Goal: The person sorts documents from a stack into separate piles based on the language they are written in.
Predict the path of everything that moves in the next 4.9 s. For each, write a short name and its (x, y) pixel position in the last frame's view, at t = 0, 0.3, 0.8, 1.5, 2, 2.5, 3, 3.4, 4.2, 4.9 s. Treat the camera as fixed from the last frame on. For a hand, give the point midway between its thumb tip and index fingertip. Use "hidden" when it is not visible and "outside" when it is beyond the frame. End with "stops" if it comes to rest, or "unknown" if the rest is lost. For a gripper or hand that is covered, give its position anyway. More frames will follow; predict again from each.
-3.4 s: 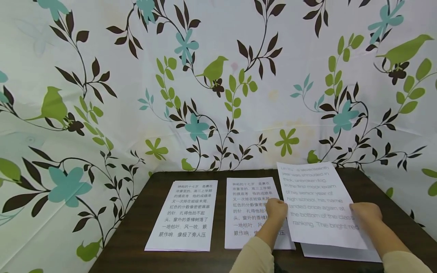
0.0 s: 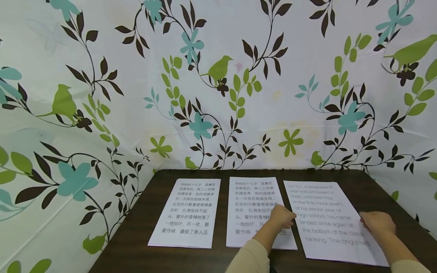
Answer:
left hand: (294, 220) (285, 211) (270, 202) (246, 196) (232, 197) (226, 204) (228, 207) (228, 206) (230, 211) (230, 214)
right hand: (367, 222) (360, 213) (341, 201) (312, 194) (299, 196) (291, 204) (289, 206) (288, 206) (286, 212) (288, 215)

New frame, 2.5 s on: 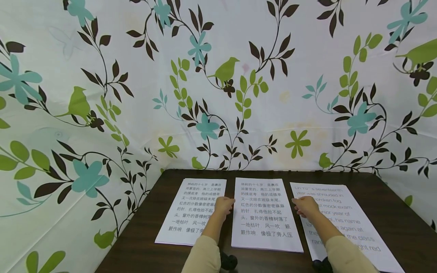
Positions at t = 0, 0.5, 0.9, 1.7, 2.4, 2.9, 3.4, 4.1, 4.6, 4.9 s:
white sheet with Chinese text: (264, 212) (264, 212) (264, 212) (265, 212) (265, 211) (262, 206) (252, 198) (230, 194) (213, 193) (204, 195)
left hand: (232, 204) (233, 207) (233, 207) (235, 211) (235, 214) (232, 209) (222, 201) (198, 198) (182, 196) (173, 196)
right hand: (297, 206) (295, 208) (294, 208) (292, 213) (294, 217) (291, 213) (281, 202) (257, 196) (240, 197) (231, 198)

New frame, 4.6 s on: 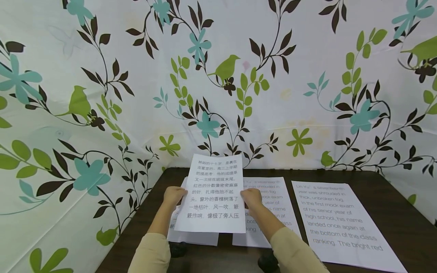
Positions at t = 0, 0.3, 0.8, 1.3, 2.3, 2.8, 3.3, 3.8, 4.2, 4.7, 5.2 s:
white sheet with Chinese text: (214, 192) (205, 193) (199, 195) (198, 199) (198, 207) stops
left hand: (182, 194) (173, 194) (167, 197) (167, 199) (170, 206) (169, 206) (168, 203) (167, 201) (170, 196) (178, 192) (189, 187)
right hand: (241, 195) (231, 196) (224, 201) (222, 204) (221, 213) (220, 216) (219, 217) (220, 216) (223, 212) (232, 205) (248, 195)

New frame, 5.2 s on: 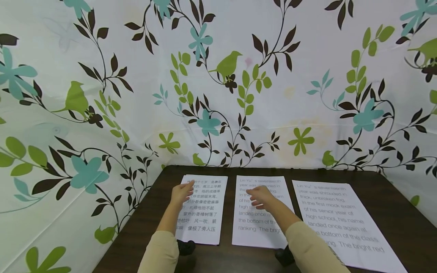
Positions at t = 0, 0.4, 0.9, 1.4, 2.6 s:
left hand: (188, 185) (198, 183) (213, 185) (223, 189) (233, 201)
right hand: (249, 194) (262, 190) (277, 192) (288, 196) (295, 206)

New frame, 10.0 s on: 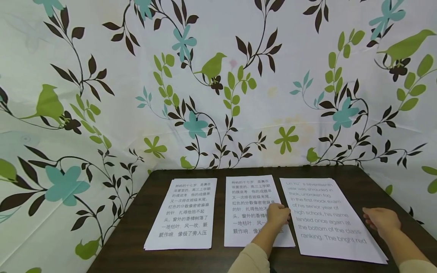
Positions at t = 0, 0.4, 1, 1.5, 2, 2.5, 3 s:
left hand: (289, 212) (282, 204) (261, 193) (241, 191) (228, 194) (222, 207) (224, 209)
right hand: (370, 217) (361, 206) (331, 190) (310, 187) (295, 189) (287, 200) (286, 206)

